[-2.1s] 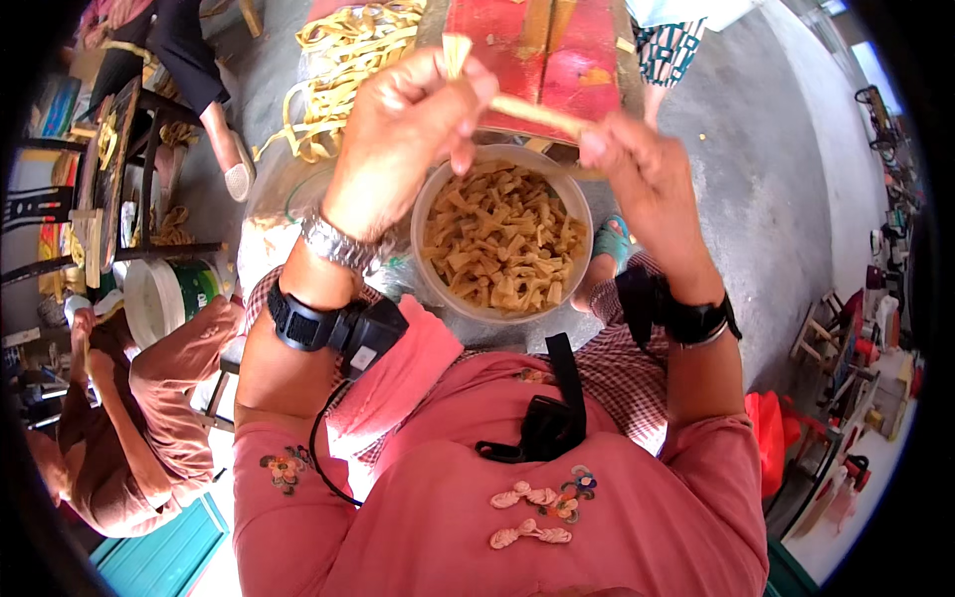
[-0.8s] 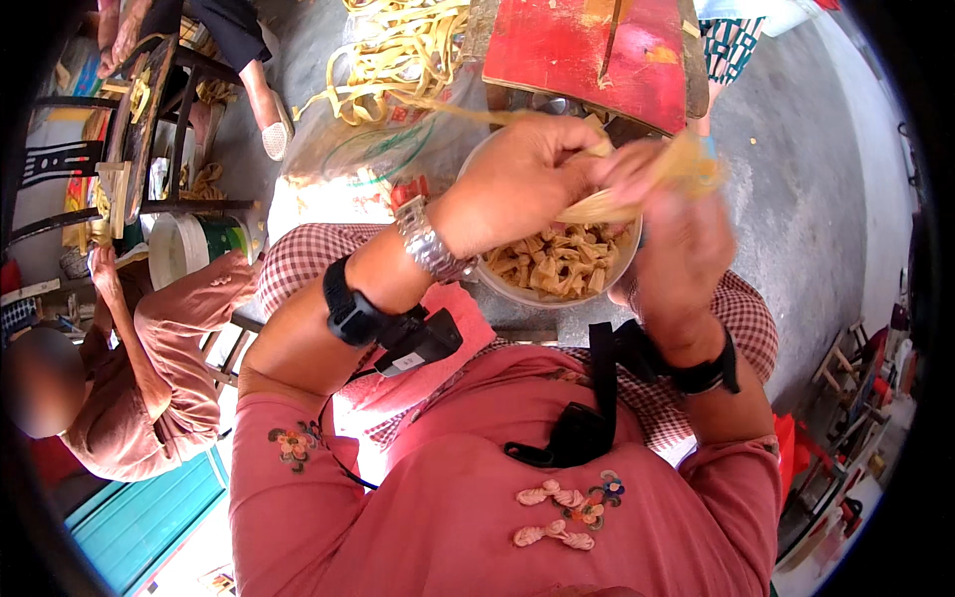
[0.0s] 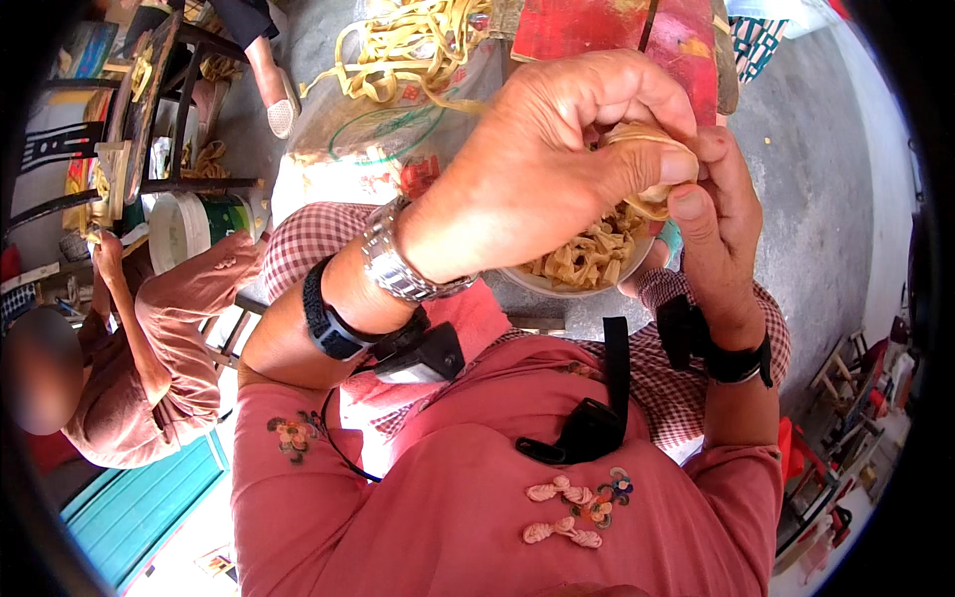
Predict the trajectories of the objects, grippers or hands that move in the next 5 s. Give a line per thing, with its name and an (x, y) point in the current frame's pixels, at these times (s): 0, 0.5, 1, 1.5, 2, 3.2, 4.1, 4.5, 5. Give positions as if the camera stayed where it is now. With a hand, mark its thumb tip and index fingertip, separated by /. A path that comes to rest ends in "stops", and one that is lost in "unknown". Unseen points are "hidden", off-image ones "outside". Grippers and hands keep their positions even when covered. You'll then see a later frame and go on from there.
long yellow tofu skin strip: (645, 161) (681, 154) (677, 169) (632, 158) (665, 83) (591, 183) (646, 212) (665, 172) (670, 193)
left hand: (687, 164)/(689, 142) (707, 186)/(714, 139) (613, 7)/(700, 97) (643, 120)/(633, 119) (610, 24)/(624, 29) (592, 116)/(610, 153) (678, 166)/(685, 156) (686, 192)/(703, 146) (661, 119)/(691, 187)
right hand: (693, 169)/(658, 134) (702, 163)/(675, 131) (743, 171)/(741, 186) (656, 173)/(647, 163) (708, 111)/(708, 138) (557, 259)/(558, 234) (692, 189)/(658, 154) (691, 167)/(660, 136) (751, 182)/(723, 166)

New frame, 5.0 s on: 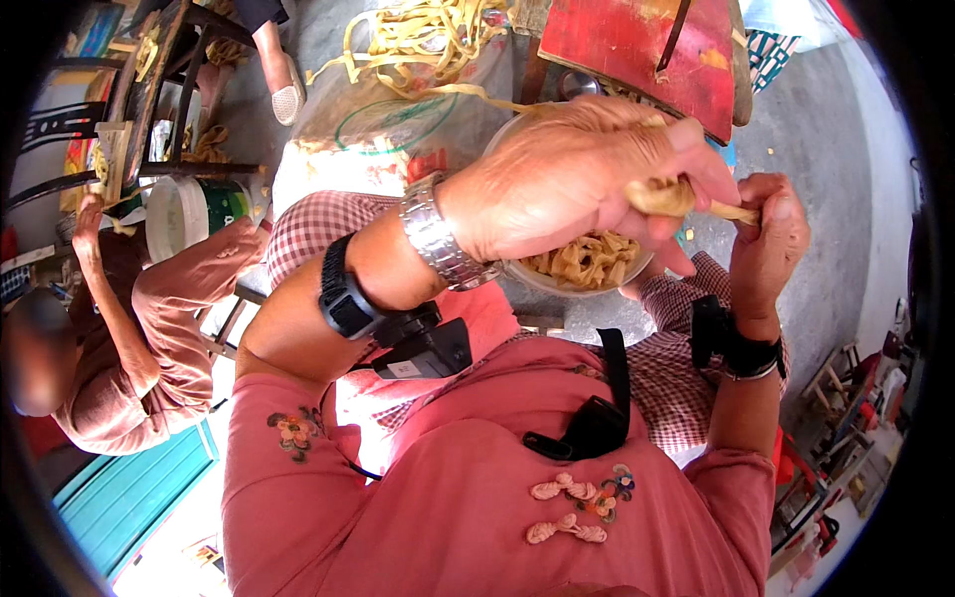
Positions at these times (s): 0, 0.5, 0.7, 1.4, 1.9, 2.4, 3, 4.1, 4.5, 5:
long yellow tofu skin strip: (689, 201) (655, 186) (653, 168) (638, 144) (690, 166) (720, 22) (729, 79) (680, 206) (701, 172) (684, 193)
left hand: (696, 132)/(715, 198) (688, 136)/(687, 181) (690, 153)/(669, 180) (696, 179)/(673, 177) (688, 138)/(677, 123) outside (657, 114)/(647, 110) (673, 178)/(686, 154) (706, 184)/(749, 126) (713, 188)/(737, 131)
right hand: (764, 195)/(737, 178) (669, 207)/(648, 201) (669, 200)/(659, 190) (663, 197)/(667, 188) (696, 199)/(694, 203) (766, 70)/(770, 93) (745, 110)/(730, 120) (690, 137)/(666, 170) (737, 167)/(698, 157) (718, 150)/(690, 120)

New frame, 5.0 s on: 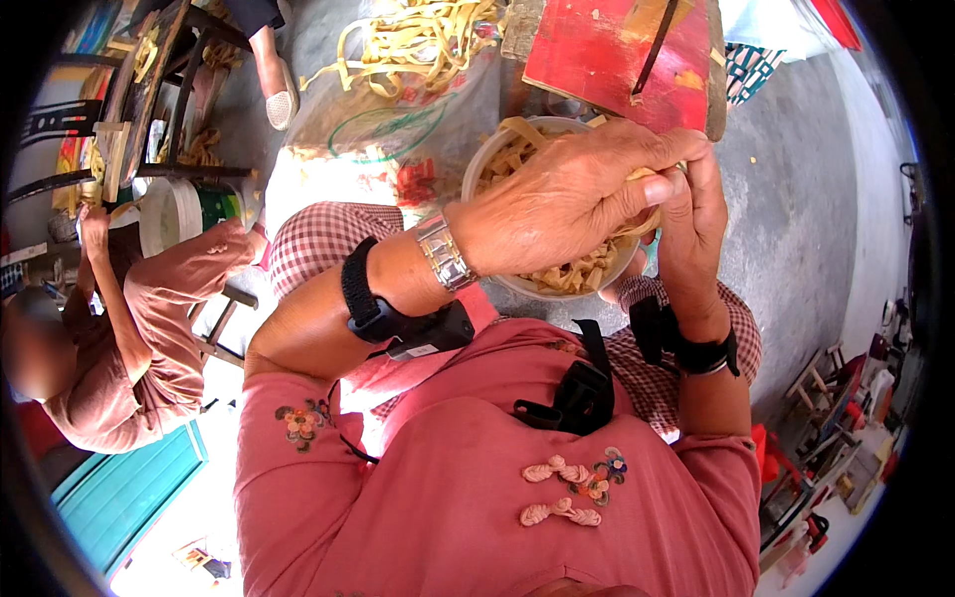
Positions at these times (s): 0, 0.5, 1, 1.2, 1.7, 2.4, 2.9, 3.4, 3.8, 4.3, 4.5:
long yellow tofu skin strip: (645, 201) (661, 165) (633, 159) (629, 165) (640, 148) (669, 145) (493, 229) (613, 186) (619, 177) (652, 174) (652, 165)
left hand: (669, 197)/(695, 145) (607, 75)/(664, 129) (632, 119)/(629, 133) (639, 138)/(630, 144) (612, 97)/(616, 94) (604, 33)/(592, 40) (594, 178)/(596, 187) (608, 167)/(628, 160) (611, 165)/(624, 141) (656, 201)/(694, 148) (653, 184)/(668, 140)
right hand: (676, 163)/(654, 135) (741, 161)/(707, 162) (650, 180)/(634, 188) (639, 187)/(624, 195) (674, 179)/(670, 206) (695, 80)/(704, 95) (537, 245)/(544, 240) (646, 141)/(630, 150) (640, 151)/(617, 156) (669, 173)/(633, 156) (654, 166)/(628, 147)

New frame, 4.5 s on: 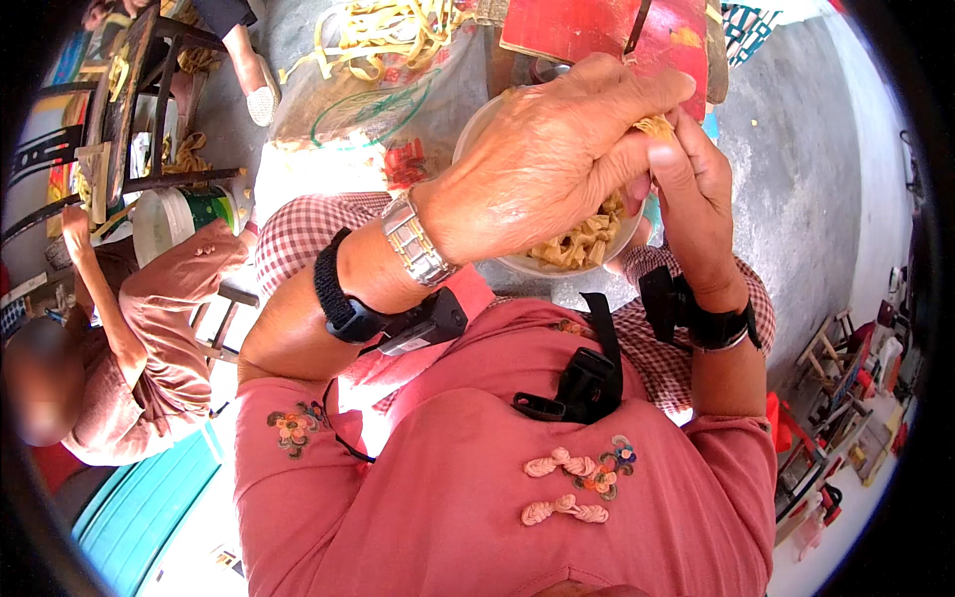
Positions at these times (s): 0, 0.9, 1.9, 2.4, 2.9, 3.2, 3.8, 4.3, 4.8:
long yellow tofu skin strip: (654, 128) (646, 121) (612, 159) (668, 50) (671, 40) (506, 207) (612, 162) (610, 158) (649, 160)
left hand: (657, 149)/(670, 99) outside/(642, 69) (637, 123)/(624, 116) outside (585, 26)/(566, 28) (581, 154)/(560, 142) (604, 159)/(618, 148) (593, 133)/(616, 88) (656, 167)/(697, 91)
right hand: (656, 129)/(625, 110) (690, 169)/(690, 172) (625, 181)/(608, 181) (716, 91)/(718, 117) (686, 64)/(693, 76) (555, 223)/(561, 207) (644, 108)/(621, 102) (660, 132)/(629, 122) (707, 138)/(661, 127)

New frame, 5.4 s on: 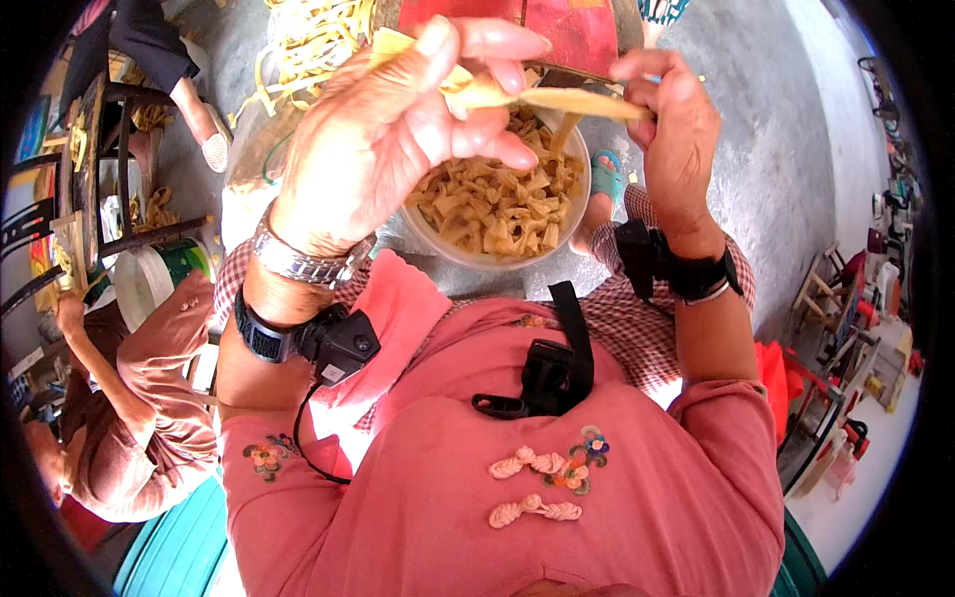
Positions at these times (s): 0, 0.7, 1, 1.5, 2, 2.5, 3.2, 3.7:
long yellow tofu skin strip: (560, 101) (503, 76) outside (551, 42) (513, 181) (533, 127) (503, 138) (522, 166)
left hand: (435, 11)/(537, 39) (420, 26)/(432, 20) outside (504, 60)/(499, 62) (537, 126)/(547, 153) (515, 126)/(535, 107) (517, 117)/(534, 85) (537, 180)/(565, 99)
right hand: (644, 79)/(609, 82) (568, 111)/(573, 122) (611, 7)/(627, 27) (581, 69)/(592, 68) (438, 313)/(442, 296) (567, 96)/(537, 107) (535, 149)/(533, 119) (569, 149)/(539, 168)

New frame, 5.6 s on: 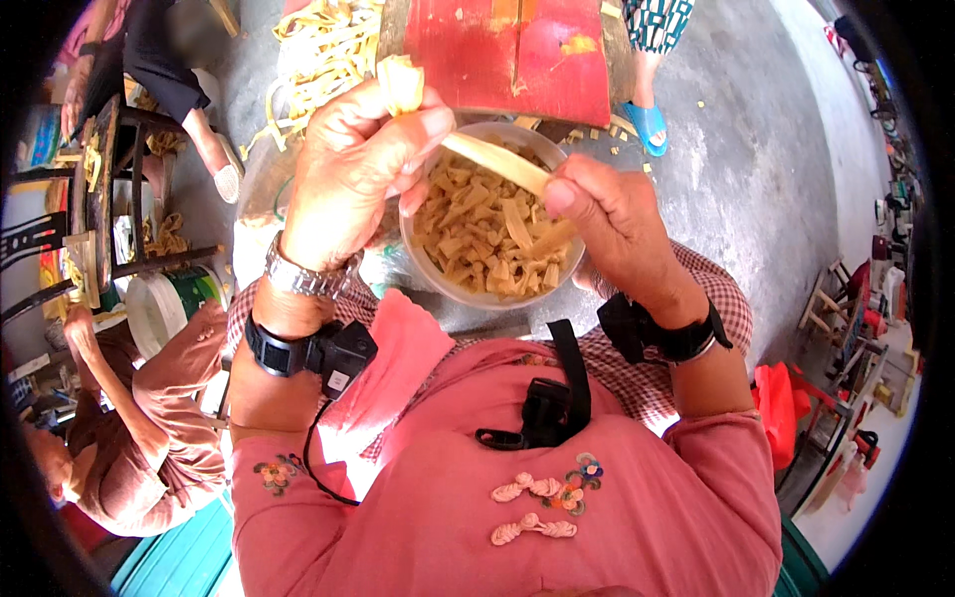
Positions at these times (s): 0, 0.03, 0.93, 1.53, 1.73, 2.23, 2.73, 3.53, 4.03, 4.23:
long yellow tofu skin strip: (500, 161) (501, 159) (571, 54) (415, 265) (428, 279) (495, 226) (519, 262) (502, 284) (517, 315) (535, 310)
left hand: (444, 117)/(446, 112) (438, 113)/(442, 109) (500, 67)/(498, 87) (470, 214)/(493, 213) (467, 200)/(499, 214) (446, 207)/(457, 234) (499, 270)/(496, 281) (502, 286)/(497, 278) (513, 326)/(537, 276) (531, 323)/(555, 273)
right hand: (549, 187)/(557, 196) (553, 185)/(561, 195) (605, 84)/(602, 79) (458, 295)/(479, 276) (453, 320)/(465, 306) (517, 272)/(501, 285) (534, 279)/(531, 275) (519, 260)/(497, 275) (551, 303)/(534, 284) (571, 286)/(535, 287)

